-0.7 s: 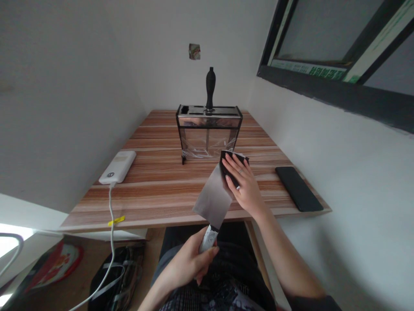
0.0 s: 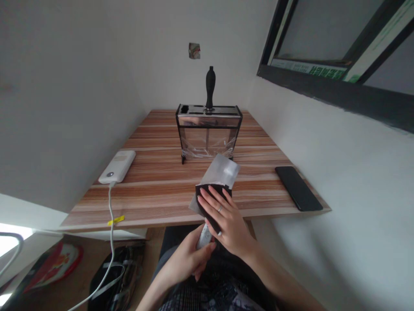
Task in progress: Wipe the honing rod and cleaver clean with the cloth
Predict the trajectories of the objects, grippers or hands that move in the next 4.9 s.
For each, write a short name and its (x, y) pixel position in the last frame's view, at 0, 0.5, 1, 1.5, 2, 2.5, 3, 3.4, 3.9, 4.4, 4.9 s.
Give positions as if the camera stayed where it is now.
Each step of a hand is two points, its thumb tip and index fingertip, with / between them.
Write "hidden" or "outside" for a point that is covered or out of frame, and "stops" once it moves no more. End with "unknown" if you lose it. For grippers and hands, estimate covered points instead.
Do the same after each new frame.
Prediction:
black cloth with white lining: (213, 202) (204, 212) (226, 175) (224, 183) (205, 214) (212, 199) (227, 168) (217, 187) (203, 212) (218, 184) (225, 170)
right hand: (207, 218)/(196, 199) (201, 231)/(188, 212) (219, 190)/(211, 171) (217, 196)/(210, 177) (202, 232)/(190, 210) (207, 216)/(196, 197) (220, 179)/(213, 162) (210, 201)/(202, 182) (199, 236)/(185, 214) (213, 197)/(203, 181) (218, 182)/(212, 164)

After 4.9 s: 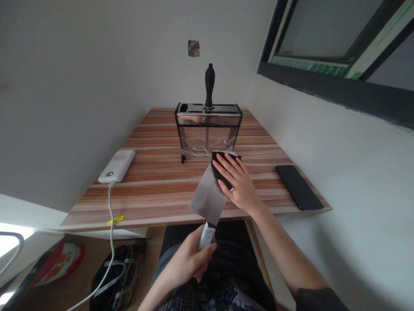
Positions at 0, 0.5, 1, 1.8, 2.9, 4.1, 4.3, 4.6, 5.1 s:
black cloth with white lining: (226, 168) (209, 205) (211, 202) (226, 186) (226, 176) (206, 212) (214, 197) (227, 174) (224, 180)
right hand: (219, 181)/(212, 163) (206, 227)/(192, 207) (210, 219)/(196, 203) (221, 200)/(212, 181) (222, 187)/(213, 171) (205, 230)/(191, 212) (210, 212)/(198, 195) (223, 184)/(214, 168) (218, 191)/(210, 174)

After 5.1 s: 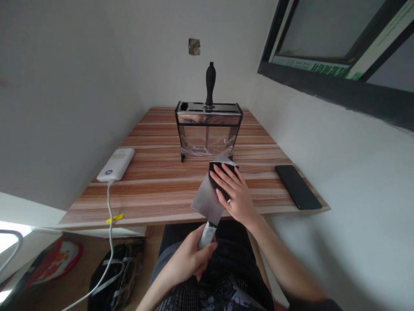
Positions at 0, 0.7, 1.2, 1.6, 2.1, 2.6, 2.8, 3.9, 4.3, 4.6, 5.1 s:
steel cleaver: (213, 192) (210, 186) (210, 191) (211, 191) (209, 191) (206, 184) (202, 181) (197, 174) (195, 140) (192, 93) hidden
black cloth with white lining: (223, 179) (202, 210) (219, 176) (224, 168) (218, 177) (199, 205) (197, 205) (229, 186) (230, 186) (230, 185) (231, 190)
left hand: (221, 242)/(214, 243) (215, 240)/(209, 238) (219, 242)/(212, 242) (218, 243)/(213, 244) (218, 241)/(211, 242) (213, 238)/(205, 238) (211, 233)/(206, 232) (208, 221)/(204, 221) unknown
right hand: (217, 190)/(209, 173) (202, 229)/(187, 213) (216, 189)/(205, 174) (219, 177)/(211, 162) (210, 188)/(203, 171) (193, 222)/(182, 204) (198, 217)/(185, 203) (223, 204)/(222, 188) (225, 202)/(222, 188) (226, 202)/(222, 189) (240, 180)/(231, 175)

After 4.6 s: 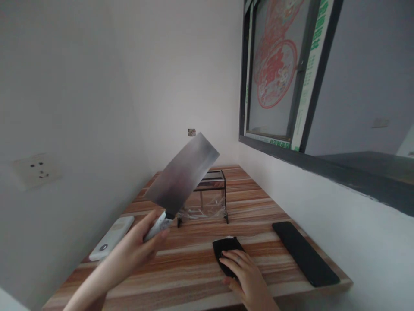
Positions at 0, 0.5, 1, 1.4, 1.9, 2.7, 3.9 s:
steel cleaver: (182, 178) (183, 114) (212, 128) (211, 132) (210, 145) (207, 151) (207, 154)
left hand: (171, 233)/(168, 227) (162, 162)/(164, 169) (177, 131)/(179, 129) (182, 111)/(186, 108) (191, 116)/(197, 119) (197, 126)/(194, 125) (190, 132)/(192, 130)
right hand: (222, 281)/(218, 261) (231, 247)/(223, 241) (226, 199)/(228, 190) (221, 204)/(222, 188) stops

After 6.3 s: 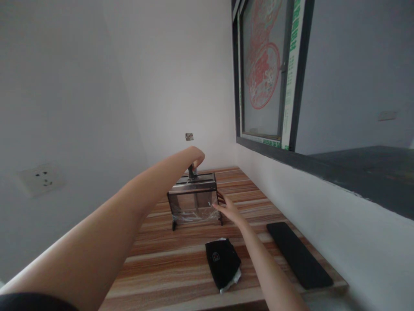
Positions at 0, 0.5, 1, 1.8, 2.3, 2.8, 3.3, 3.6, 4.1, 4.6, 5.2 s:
black cloth with white lining: (223, 263) (223, 263) (223, 263) (224, 262) (223, 266) (228, 268) (248, 262) (249, 255) (256, 252) (249, 253) (249, 256)
right hand: (213, 205)/(215, 191) (214, 205)/(216, 190) (214, 207)/(218, 190) (235, 246)/(235, 250) (227, 258)/(223, 258) (232, 260)/(232, 251) (253, 252)/(251, 246) (262, 247)/(259, 244) (265, 241)/(262, 237) (261, 248)/(252, 231) (259, 248)/(250, 234)

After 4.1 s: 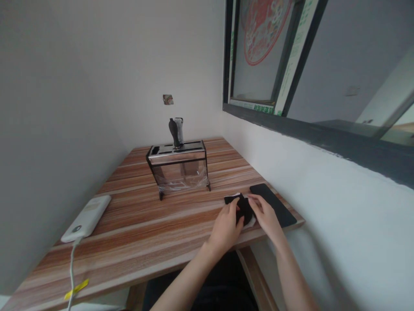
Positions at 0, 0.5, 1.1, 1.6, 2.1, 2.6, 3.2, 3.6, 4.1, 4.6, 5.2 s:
steel cleaver: (189, 162) (189, 162) (189, 162) (189, 162) (188, 165) (188, 164) (211, 159) (224, 159) stops
clear knife holder with honing rod: (179, 168) (179, 168) (179, 168) (179, 168) (180, 170) (181, 169) (206, 163) (221, 163) stops
left hand: (243, 219)/(242, 199) (236, 225)/(239, 212) (224, 218)/(230, 205) (156, 173)/(151, 160) (159, 179)/(165, 163) (159, 178)/(163, 164) (185, 170)/(185, 155) (201, 170)/(200, 156) stops
right hand: (250, 200)/(247, 197) (246, 206)/(239, 193) (245, 205)/(237, 196) (210, 172)/(207, 155) (206, 172)/(198, 157) (205, 171)/(199, 157) (229, 165)/(222, 152) (245, 164)/(237, 153) (246, 166)/(238, 155) stops

